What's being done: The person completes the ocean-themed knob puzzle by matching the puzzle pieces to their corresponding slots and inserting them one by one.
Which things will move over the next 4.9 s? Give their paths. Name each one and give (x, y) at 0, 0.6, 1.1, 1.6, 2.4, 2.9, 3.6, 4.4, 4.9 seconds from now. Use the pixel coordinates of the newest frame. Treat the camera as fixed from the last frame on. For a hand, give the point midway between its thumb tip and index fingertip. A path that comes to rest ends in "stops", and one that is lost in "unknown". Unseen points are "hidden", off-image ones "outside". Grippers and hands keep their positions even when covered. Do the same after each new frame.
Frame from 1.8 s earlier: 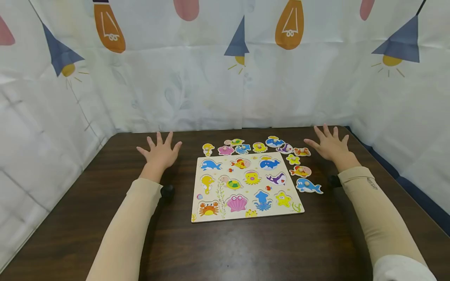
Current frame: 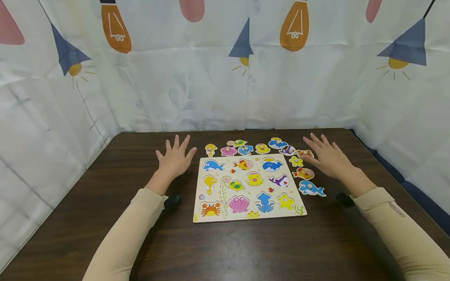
orange and yellow fish puzzle piece: (304, 173) (304, 173) (304, 173) (304, 173) (304, 173) (303, 174) (302, 174) (293, 162) (278, 155)
left hand: (184, 141) (186, 146) (191, 154) (192, 161) unknown
right hand: (298, 148) (297, 157) (297, 162) (299, 169) (300, 173) (299, 174) (298, 175) (288, 162) (274, 155)

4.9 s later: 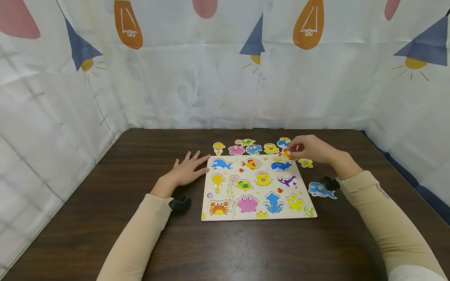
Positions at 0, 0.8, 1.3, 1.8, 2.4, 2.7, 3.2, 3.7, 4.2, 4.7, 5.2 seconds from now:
orange and yellow fish puzzle piece: (288, 155) (266, 156) (252, 163) stops
right hand: (283, 155) (261, 156) (249, 163) (246, 164) (245, 165) (244, 165) (245, 165) (245, 166) (244, 166) (254, 154) (276, 157)

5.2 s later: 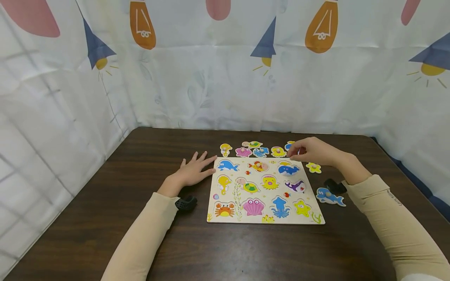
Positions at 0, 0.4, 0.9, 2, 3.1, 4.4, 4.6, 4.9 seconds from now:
light blue dolphin puzzle piece: (329, 197) (329, 197) (329, 197) (330, 197) (323, 183) (277, 162) (268, 160) (257, 160)
right hand: (284, 160) (301, 177) (320, 195) (323, 198) (317, 184) (271, 164) (263, 162) (251, 161)

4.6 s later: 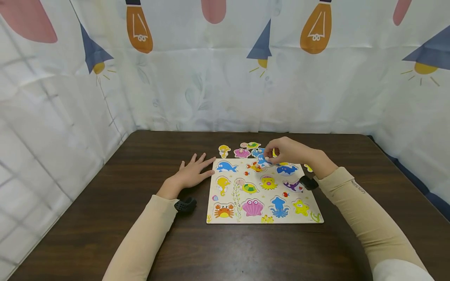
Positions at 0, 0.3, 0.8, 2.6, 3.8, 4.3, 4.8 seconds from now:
light blue dolphin puzzle piece: (266, 160) (255, 160) (239, 161) (227, 166) stops
right hand: (261, 162) (249, 161) (232, 161) (218, 166) (229, 157) (249, 149) (273, 149)

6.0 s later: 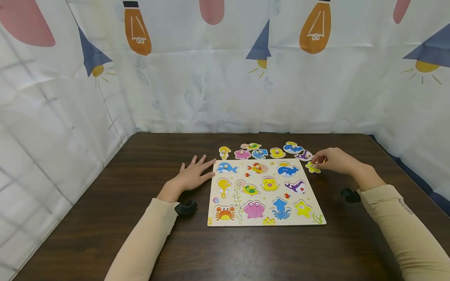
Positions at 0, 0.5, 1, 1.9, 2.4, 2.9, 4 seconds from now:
yellow starfish puzzle piece: (313, 167) (313, 167) (313, 168) (305, 175) (299, 194) (302, 203) (303, 207)
right hand: (309, 167) (309, 168) (308, 169) (300, 178) (295, 196) (298, 206) (298, 211)

